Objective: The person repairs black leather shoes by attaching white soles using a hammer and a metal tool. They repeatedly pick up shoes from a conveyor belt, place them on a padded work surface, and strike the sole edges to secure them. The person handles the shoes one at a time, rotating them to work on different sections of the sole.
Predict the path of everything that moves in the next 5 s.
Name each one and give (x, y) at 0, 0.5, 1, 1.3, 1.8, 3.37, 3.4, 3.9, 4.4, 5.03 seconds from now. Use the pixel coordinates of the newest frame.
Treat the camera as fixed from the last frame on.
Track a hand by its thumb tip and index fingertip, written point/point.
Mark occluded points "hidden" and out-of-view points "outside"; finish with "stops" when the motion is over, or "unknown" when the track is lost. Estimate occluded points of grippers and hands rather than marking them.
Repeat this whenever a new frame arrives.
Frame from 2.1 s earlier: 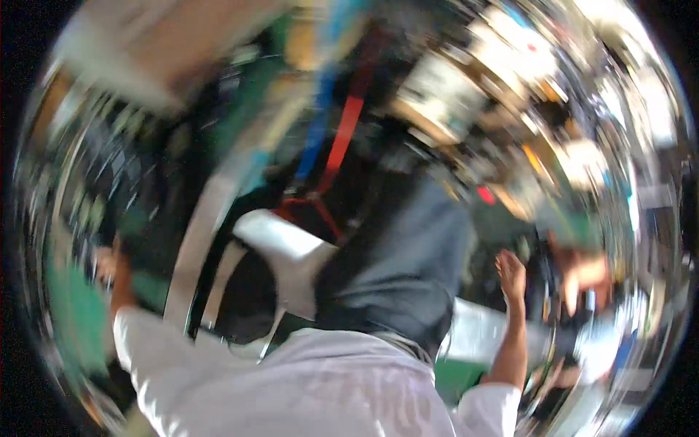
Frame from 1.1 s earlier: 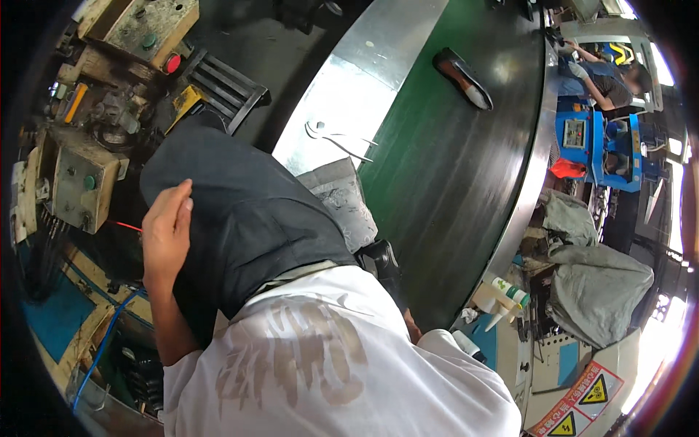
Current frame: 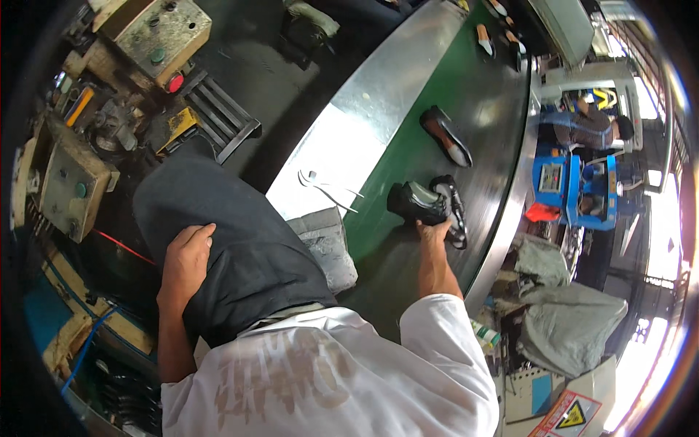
black leather shoe with white sole: (418, 203) (316, 172) (215, 201) (220, 224) (220, 233) (224, 227) (224, 227) (237, 223) (212, 212) (205, 208)
left hand: (206, 239)/(211, 226) (268, 163)/(277, 141) (183, 203)/(166, 187) (168, 218)/(150, 197) (162, 238)/(142, 207) (156, 206)/(160, 183) (155, 208)/(162, 183) (185, 208)/(169, 191) (154, 201)/(150, 190) (147, 206)/(152, 192)
right hand: (449, 215)/(439, 209) (341, 209)/(308, 181) (211, 253)/(218, 194) (228, 271)/(229, 212) (183, 217)/(176, 172) (185, 198)/(185, 167) (188, 192)/(188, 167) (205, 186)/(206, 168) (250, 274)/(207, 262) (251, 264)/(209, 258)

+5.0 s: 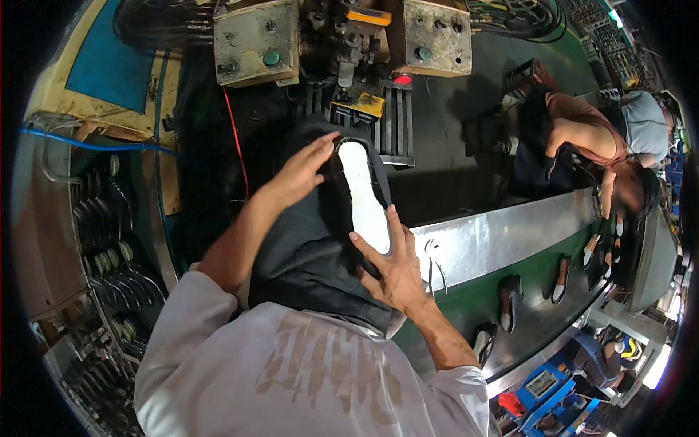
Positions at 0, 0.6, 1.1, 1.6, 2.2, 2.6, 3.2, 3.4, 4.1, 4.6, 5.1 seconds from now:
black leather shoe with white sole: (364, 197) (353, 201) (360, 196) (393, 46) outside outside outside outside hidden hidden hidden
black leather shoe with white sole: (484, 344) (484, 344) (484, 344) (484, 344) (484, 344) (484, 344) (484, 344) (484, 344) (484, 344) (470, 352) (455, 346)
left hand: (334, 147)/(339, 139) (351, 164)/(338, 130) (341, 148)/(361, 141) (351, 114)/(349, 102) (331, 132)/(325, 127) (328, 133)/(322, 128) (327, 133)/(325, 124) (327, 134)/(326, 127) (312, 123)/(312, 118) (291, 115)/(297, 106) (362, 165)/(370, 154)
right hand: (364, 271)/(350, 240) (353, 273)/(337, 238) (370, 272)/(350, 235) (394, 150)/(385, 100) (352, 21)/outside (351, 20)/outside outside outside (414, 286)/(423, 273) (451, 371)/(476, 367) (444, 340)/(454, 346)

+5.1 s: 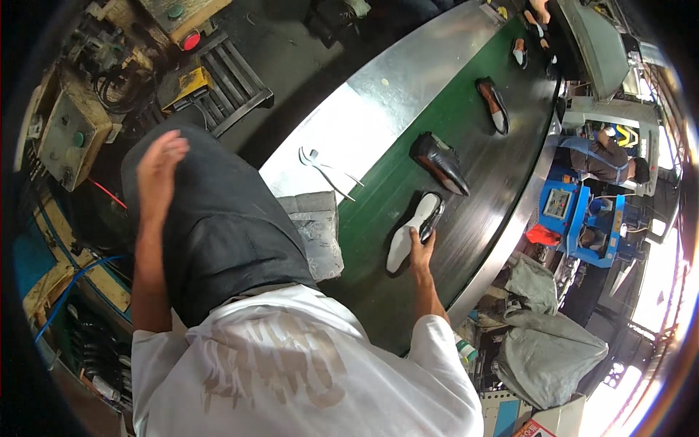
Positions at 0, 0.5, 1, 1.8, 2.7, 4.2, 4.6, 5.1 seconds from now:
black leather shoe with white sole: hidden hidden hidden hidden hidden hidden (98, 210) (133, 207)
black leather shoe with white sole: (415, 231) (174, 184) (146, 224) (152, 216) (158, 213) hidden hidden hidden
left hand: (171, 150)/(174, 134) (194, 130)/(177, 90) (143, 165)/(138, 146) (148, 159)/(147, 143) (160, 169)/(152, 153) unknown
right hand: (410, 226)/(429, 224) (217, 183)/(241, 140) (162, 156)/(165, 128) (167, 159)/(171, 123) (180, 149)/(178, 133) unknown

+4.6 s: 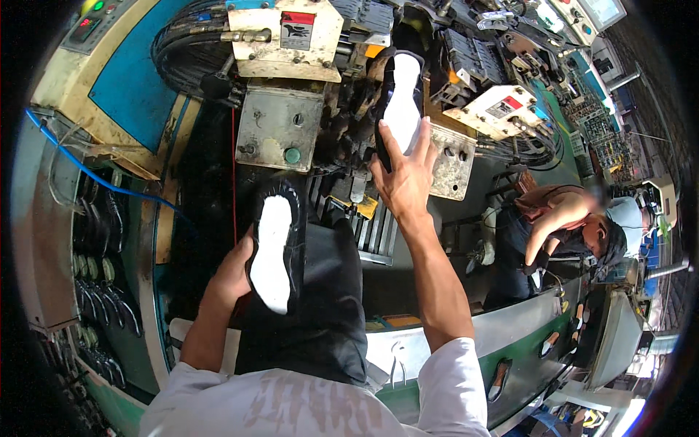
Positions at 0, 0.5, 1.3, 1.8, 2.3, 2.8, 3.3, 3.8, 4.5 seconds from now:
black leather shoe with white sole: (277, 247) (304, 283) (329, 289) (324, 292) (328, 293) (325, 298) (323, 297) (331, 298) (340, 299)
metal lasting pliers: (396, 362) (396, 362) (396, 362) (396, 362) (407, 350) (355, 258) (349, 239) (365, 323) (415, 265)
left hand: (245, 232)/(272, 223) (288, 271)/(302, 274) (327, 273)/(309, 248) (333, 264)/(319, 240) (326, 307)/(306, 276) (327, 309)/(311, 274) (326, 314)/(310, 278) (329, 319)/(319, 302) (325, 323)/(313, 298)
right hand: (378, 163)/(384, 124) (382, 158)/(386, 119) (399, 88)/(394, 55) (416, 322)/(430, 310) (407, 354)/(401, 352) (371, 266)/(375, 259) (363, 258)/(368, 253) (351, 330)/(357, 324) (406, 251)/(399, 254)

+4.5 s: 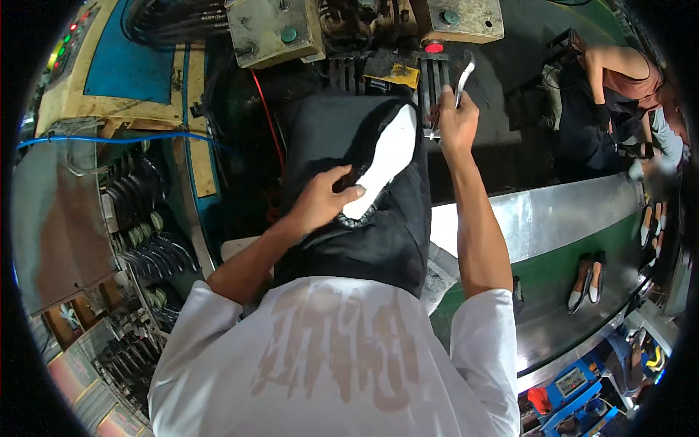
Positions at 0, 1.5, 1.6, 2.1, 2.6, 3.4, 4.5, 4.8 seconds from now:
black leather shoe with white sole: (379, 162) (385, 166) (378, 171) (373, 167) (358, 166) (368, 169) (370, 170) (373, 180)
metal lasting pliers: (455, 96) (377, 206) (378, 202) (360, 234) (398, 187) (411, 144) (408, 153) (444, 151)
left hand: (363, 194)/(348, 169) (365, 213)/(350, 174) (364, 220)/(348, 174) (364, 240)/(347, 174) (364, 227)/(345, 177) (367, 218)/(349, 175) (360, 215)/(347, 165) (336, 203)/(363, 154)
right hand: (443, 88)/(439, 97) (391, 220)/(404, 219) (394, 222)/(408, 223) (380, 241)/(385, 239) (409, 207)/(414, 185) (433, 172)/(441, 161) (436, 172)/(441, 156) (442, 176)/(448, 152)

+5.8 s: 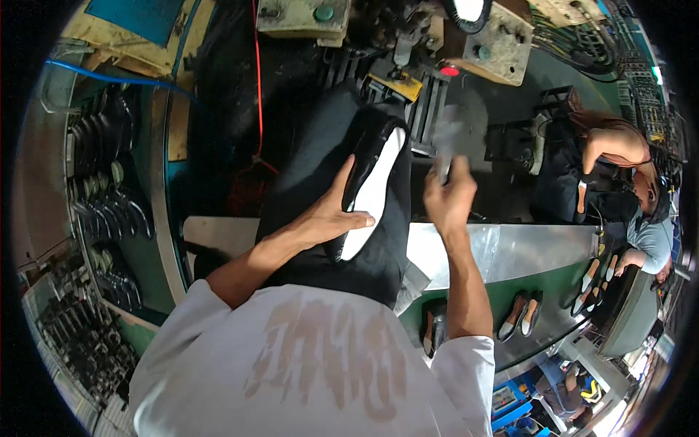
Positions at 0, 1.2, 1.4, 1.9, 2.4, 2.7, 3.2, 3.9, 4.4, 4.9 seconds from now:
black leather shoe with white sole: (369, 188) (106, 286) (118, 286) (109, 287) (107, 278) (107, 277) (107, 277) (107, 277) (107, 277) hidden
metal lasting pliers: (446, 147) (374, 180) (371, 173) (435, 139) (463, 193) (440, 276) (447, 278) (441, 272) (453, 276) (466, 280)
black leather shoe on a last: (435, 326) hidden hidden hidden hidden hidden hidden hidden hidden (419, 324)
black lace-up shoe on a green last: hidden (129, 206) (129, 206) (129, 206) (129, 206) (129, 206) (127, 199) (125, 190) (115, 194) hidden
left hand: (374, 221)/(353, 161) (153, 257)/(127, 252) (158, 278)/(144, 260) (140, 280)/(128, 261) (143, 270)/(132, 259) (159, 275)/(147, 267) (164, 196)/(153, 187) (157, 209)/(142, 214) (334, 190)/(342, 168) (381, 222)/(395, 221)
right hand: (433, 174)/(442, 164) (422, 163)/(423, 153) (424, 157)/(424, 149) (461, 124)/(465, 122) (479, 175)/(483, 175) (462, 245)/(466, 246) (452, 262)/(464, 269) (460, 255)/(464, 259) (443, 297)/(455, 294) (398, 339)/(427, 339)

